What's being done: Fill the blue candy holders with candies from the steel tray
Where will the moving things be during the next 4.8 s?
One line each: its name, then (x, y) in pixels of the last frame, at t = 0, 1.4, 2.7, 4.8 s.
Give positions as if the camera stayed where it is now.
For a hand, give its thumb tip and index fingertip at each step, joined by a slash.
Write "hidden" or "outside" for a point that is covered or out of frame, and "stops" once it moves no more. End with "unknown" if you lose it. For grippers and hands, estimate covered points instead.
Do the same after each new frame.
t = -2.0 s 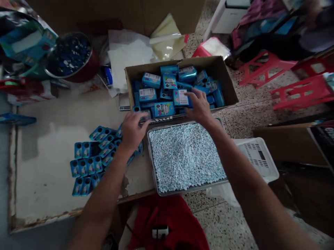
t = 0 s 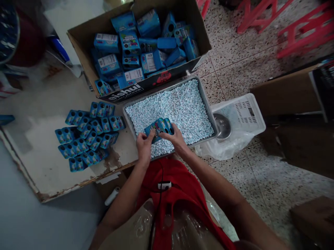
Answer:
pair of blue candy holders: (159, 129) (148, 141) (168, 129) (160, 117)
left hand: (154, 130)/(144, 137) (153, 146)/(149, 138) (170, 141)/(166, 119) (166, 127)/(159, 107)
right hand: (160, 134)/(165, 129) (197, 120)/(203, 113) unknown

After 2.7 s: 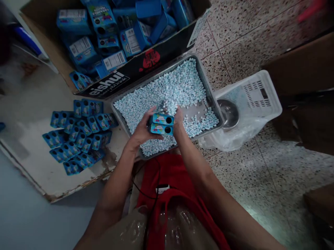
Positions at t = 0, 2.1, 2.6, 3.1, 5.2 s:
pair of blue candy holders: (162, 124) (152, 111) (151, 118) (150, 122) (147, 123)
left hand: (164, 139)/(157, 113) (160, 122)/(150, 99) (158, 130)/(146, 111) (157, 129)/(144, 113) (153, 132)/(142, 116)

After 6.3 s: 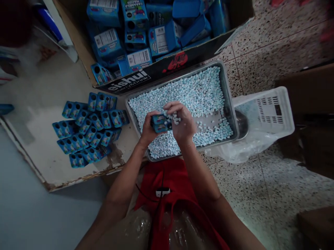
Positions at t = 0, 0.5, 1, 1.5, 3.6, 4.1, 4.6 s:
pair of blue candy holders: hidden (148, 125) (149, 126) (154, 125) hidden (109, 149) (109, 149)
pair of blue candy holders: (135, 14) (135, 14) (135, 14) (135, 14) (125, 24) (122, 24) (91, 31)
right hand: (183, 111)/(167, 116) (165, 104)/(174, 92) (170, 114)/(169, 116) (182, 120)/(179, 117) (125, 32)/(140, 22) (116, 30)/(130, 18) unknown

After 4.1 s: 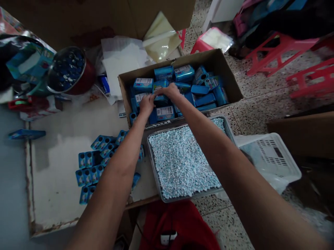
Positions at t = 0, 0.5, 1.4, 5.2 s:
pair of blue candy holders: (161, 90) (157, 105) (188, 193) (192, 159)
left hand: (155, 94)/(157, 99) (159, 111)/(153, 94) (192, 217)/(181, 182) (194, 165)/(182, 149)

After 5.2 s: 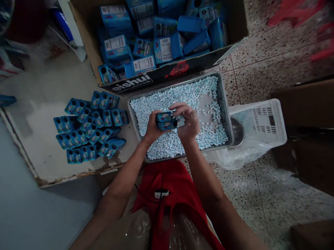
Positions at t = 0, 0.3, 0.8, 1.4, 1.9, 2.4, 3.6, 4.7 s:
pair of blue candy holders: (166, 121) (157, 120) (162, 115) (167, 124) (163, 124) (162, 121) (151, 124) (156, 129)
left hand: (173, 130)/(161, 113) (162, 131)/(150, 113) (167, 127)/(160, 104) (171, 132)/(161, 115) (168, 132)/(158, 116) (166, 130)/(155, 113) (158, 132)/(146, 118) (161, 140)/(154, 120)
right hand: (194, 109)/(175, 117) (190, 111)/(182, 110) (177, 101)/(177, 96) (193, 102)/(185, 106) (197, 103)/(184, 106) (183, 110)/(173, 116) (176, 111)/(161, 116) (155, 138)/(156, 121)

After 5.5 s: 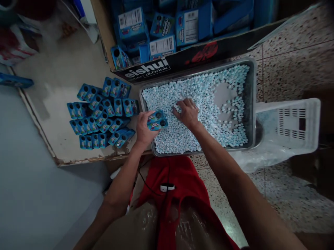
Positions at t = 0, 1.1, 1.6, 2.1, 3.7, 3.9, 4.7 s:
pair of blue candy holders: (157, 121) (167, 123) (25, 142) (54, 122) (45, 125) stops
pair of blue candy holders: hidden (158, 31) (158, 31) (158, 31) (150, 58) (168, 73) (184, 99)
left hand: (161, 127)/(155, 113) (170, 130)/(168, 116) (46, 135)/(3, 147) (61, 118)/(42, 121) (139, 62)/(137, 46) (173, 85)/(164, 55) (171, 86)/(179, 83)
right hand: (172, 107)/(176, 105) (191, 119)/(193, 116) (182, 122)/(184, 120) (154, 20)/(152, 12) (157, 20)/(160, 48) (167, 89)/(169, 74) (189, 100)/(193, 77)

